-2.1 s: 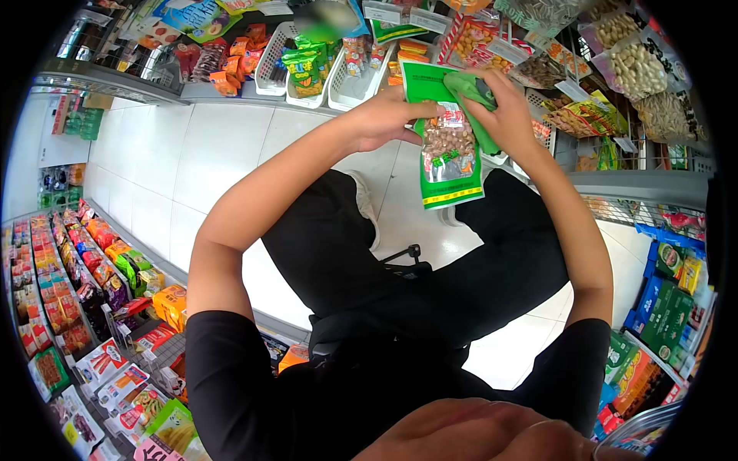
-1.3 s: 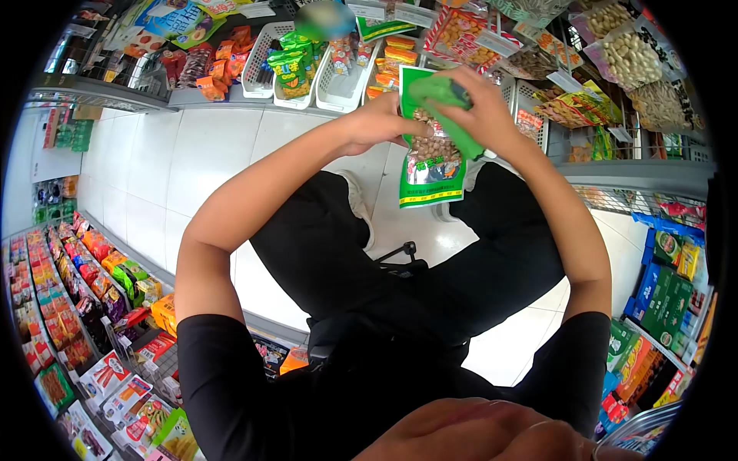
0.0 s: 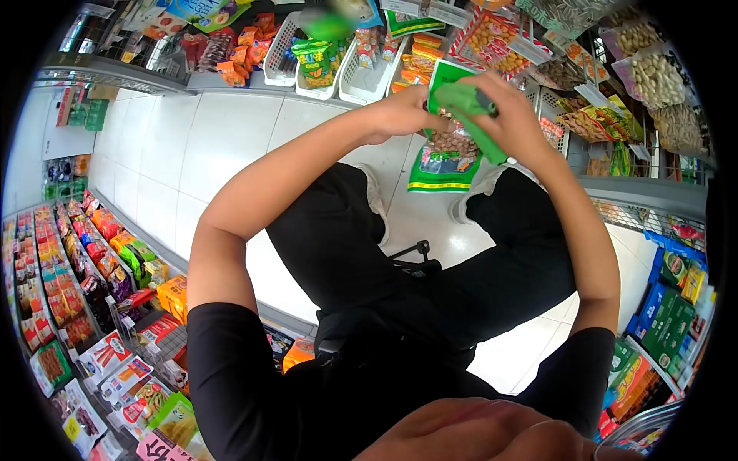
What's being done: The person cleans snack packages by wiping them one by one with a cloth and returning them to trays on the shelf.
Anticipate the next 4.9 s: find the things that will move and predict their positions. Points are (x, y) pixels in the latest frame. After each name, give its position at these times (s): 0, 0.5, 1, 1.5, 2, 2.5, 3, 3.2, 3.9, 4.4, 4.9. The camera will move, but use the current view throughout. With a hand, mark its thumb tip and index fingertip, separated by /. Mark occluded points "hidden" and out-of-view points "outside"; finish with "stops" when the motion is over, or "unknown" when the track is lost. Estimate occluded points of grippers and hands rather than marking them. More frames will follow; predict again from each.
green peanut snack bag: (450, 133) (460, 127) (460, 128) (444, 113) (445, 107) (454, 109) (451, 106) (450, 102) (447, 106) (451, 118) (442, 97)
green cleaning cloth: (470, 113) (497, 102) (509, 101) (504, 113) (496, 117) (497, 112) (486, 118) (467, 129) (460, 130) (455, 134) (456, 162)
left hand: (458, 129)/(460, 112) (467, 119)/(463, 103) (463, 114)/(462, 101) (443, 84)/(443, 84) (436, 76)/(437, 79) (441, 78)/(445, 80) (439, 77)/(443, 79) (438, 76)/(443, 77) (439, 80)/(439, 79) (436, 77)/(446, 88) (409, 61)/(423, 70)
right hand: (467, 111)/(468, 83) (486, 89)/(493, 71) (497, 86)/(508, 70) (493, 95)/(505, 83) (487, 97)/(496, 88) (490, 85)/(486, 91) (486, 116)/(482, 94) (471, 130)/(463, 102) (455, 120)/(457, 92) (452, 124)/(454, 97) (446, 153)/(442, 123)

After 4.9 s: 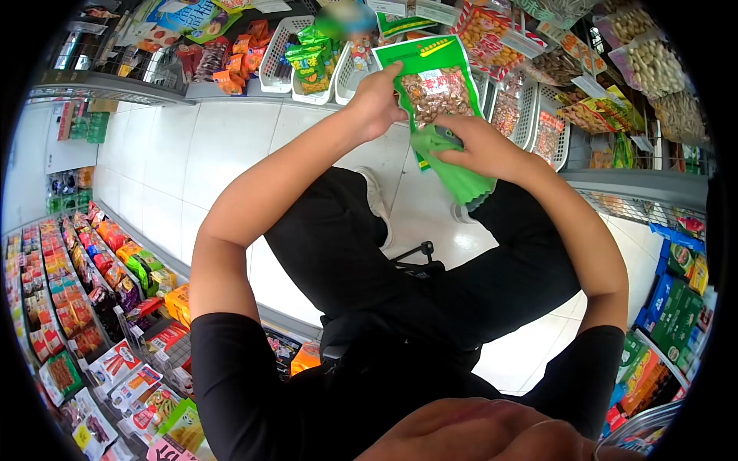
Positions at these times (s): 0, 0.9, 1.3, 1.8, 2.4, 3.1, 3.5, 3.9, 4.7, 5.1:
green peanut snack bag: (435, 98) (433, 115) (439, 117) (421, 115) (418, 124) (413, 133) (412, 138) (414, 132) (409, 114) (404, 105)
green cleaning cloth: (452, 164) (479, 111) (484, 108) (476, 108) (466, 109) (454, 113) (460, 111) (469, 112) (424, 136) (434, 136)
left hand: (399, 63)/(415, 71) (416, 68)/(422, 80) (441, 94)/(414, 87) (421, 67)/(425, 98) (418, 75)/(459, 109) (413, 80)/(455, 109) (416, 82)/(456, 120) (416, 81)/(455, 121) (391, 66)/(436, 92) (389, 56)/(429, 75)
right hand: (440, 155)/(436, 125) (475, 93)/(470, 88) (476, 89)/(475, 84) (477, 85)/(466, 84) (459, 97)/(467, 78) (446, 102)/(456, 78) (454, 95)/(461, 76) (461, 88)/(465, 81) (421, 131)/(429, 102) (445, 138)/(435, 110)

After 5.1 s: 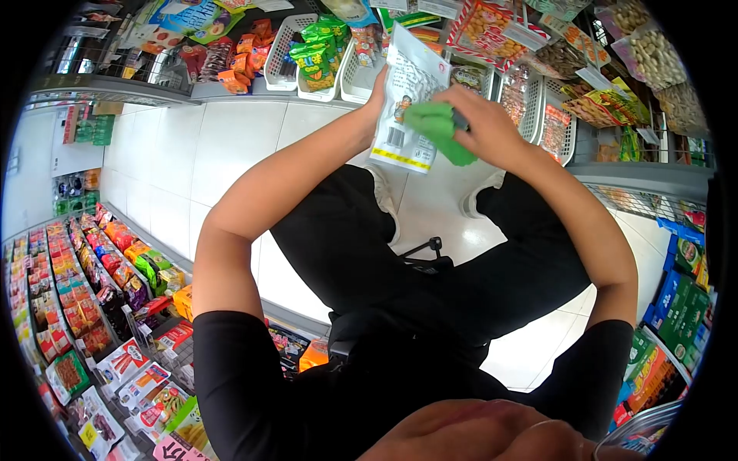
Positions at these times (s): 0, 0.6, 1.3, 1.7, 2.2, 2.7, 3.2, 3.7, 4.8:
green peanut snack bag: (409, 99) (422, 108) (414, 75) (394, 42) (390, 42) (394, 36) outside stops
green cleaning cloth: (439, 129) (471, 122) (476, 113) (478, 115) (478, 116) (478, 114) (486, 127) (513, 147) (488, 105)
left hand: (393, 51)/(434, 69) (415, 69)/(451, 101) (399, 50)/(399, 57) (368, 22)/(373, 23) (372, 20)/(374, 23) (377, 13)/(378, 16) (381, 20)/(364, 19) (368, 72)/(360, 64) (315, 94)/(289, 77)
right hand: (450, 131)/(440, 103) (463, 106)/(476, 87) (469, 96)/(470, 91) (472, 98)/(475, 92) (472, 98)/(474, 93) (471, 96)/(471, 90) (474, 114)/(482, 99) (496, 135)/(501, 119) (493, 107)/(493, 95)

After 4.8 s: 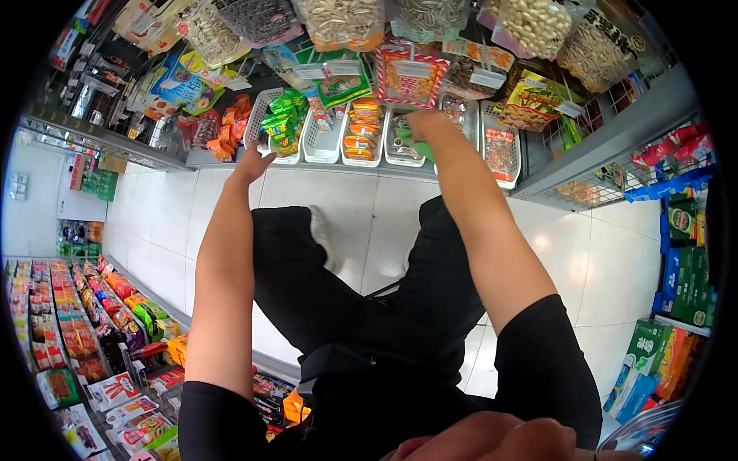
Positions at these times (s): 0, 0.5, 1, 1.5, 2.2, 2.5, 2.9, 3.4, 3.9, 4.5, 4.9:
green cleaning cloth: (414, 139) (409, 157) (382, 157) (343, 162) (300, 178) (306, 176) (315, 183) (301, 183) (329, 180) (325, 184) (320, 179)
left hand: (275, 155)/(256, 143) (280, 141)/(271, 126) (292, 124)/(291, 118) (258, 138)/(258, 141) (230, 150)/(234, 148) (243, 148)/(247, 146) (250, 142)/(254, 139) (234, 152)/(238, 150) (238, 146)/(242, 144) (259, 90)/(259, 82) (270, 67)/(270, 62)
right hand: (417, 140)/(419, 130) (401, 159)/(403, 146) (376, 158)/(378, 148) (342, 164)/(348, 153) (299, 181)/(305, 167) (295, 177)/(304, 164) (305, 184)/(313, 174) (291, 186)/(298, 174) (316, 180)/(325, 165) (309, 183)/(316, 169) (305, 177)/(313, 163)

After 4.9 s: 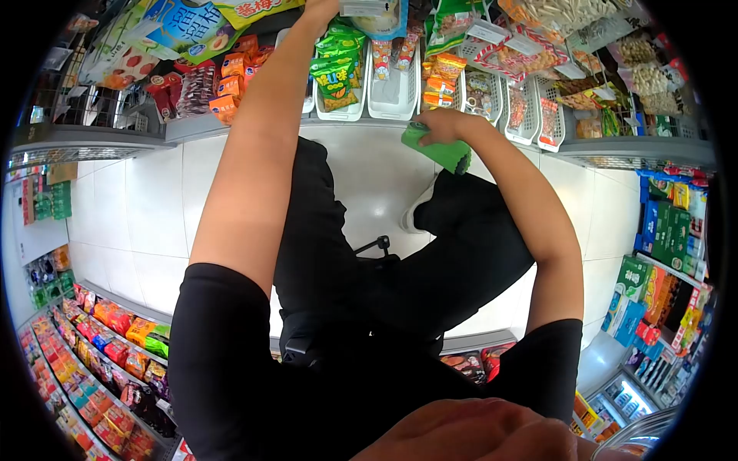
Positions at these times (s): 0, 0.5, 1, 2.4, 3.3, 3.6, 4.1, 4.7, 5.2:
green cleaning cloth: (438, 148) (438, 149) (445, 149) (452, 148) (449, 150) (448, 151) (415, 142) (410, 99) (422, 111)
blue rice cracker bag: (376, 16) (377, 5) (381, 9) (396, 29) (376, 44) (333, 60) (295, 94) (286, 107) (280, 114)
left hand: outside outside/(350, 1) outside (349, 14)/(354, 9) (334, 0)/(341, 10) (317, 2)/(324, 10) (296, 50)/(299, 58) (296, 71)/(291, 80) (294, 77)/(285, 85)
right hand: (422, 146)/(417, 125) (421, 146)/(417, 127) (427, 145)/(426, 124) (433, 144)/(430, 122) (431, 148)/(433, 131) (430, 149)/(435, 133) (396, 147)/(391, 135) (389, 87)/(384, 69) (403, 99)/(398, 87)

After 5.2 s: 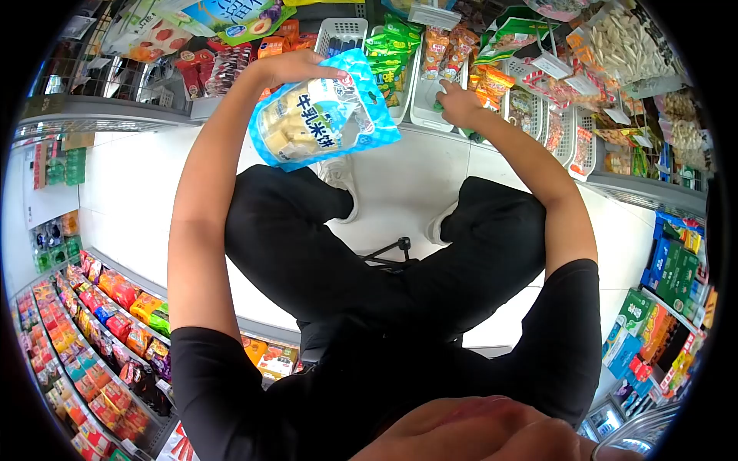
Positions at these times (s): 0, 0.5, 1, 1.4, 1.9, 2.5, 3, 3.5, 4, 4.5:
green cleaning cloth: (464, 127) (467, 142) (480, 143) (439, 111) (461, 99) (434, 117) (465, 104) (442, 124) (416, 145) (453, 108)
blue rice cracker bag: (322, 113) (319, 109) (350, 100) (374, 128) (398, 115) (421, 136) (430, 154) (422, 138) (406, 114) (400, 118)
left hand: (343, 78)/(329, 82) (348, 81)/(328, 80) (354, 59)/(350, 63) (373, 56)/(377, 71) (393, 87)/(404, 95) (422, 130)/(431, 109) (434, 153)/(443, 128) (418, 104)/(425, 110) (392, 80)/(405, 89) (380, 73)/(399, 84)
right hand: (447, 112)/(442, 98) (451, 138)/(448, 124) (474, 125)/(478, 125) (440, 94)/(429, 95) (464, 82)/(456, 83) (435, 114)/(440, 84) (458, 92)/(469, 69) (440, 123)/(445, 97) (415, 144)/(413, 118) (449, 99)/(466, 80)

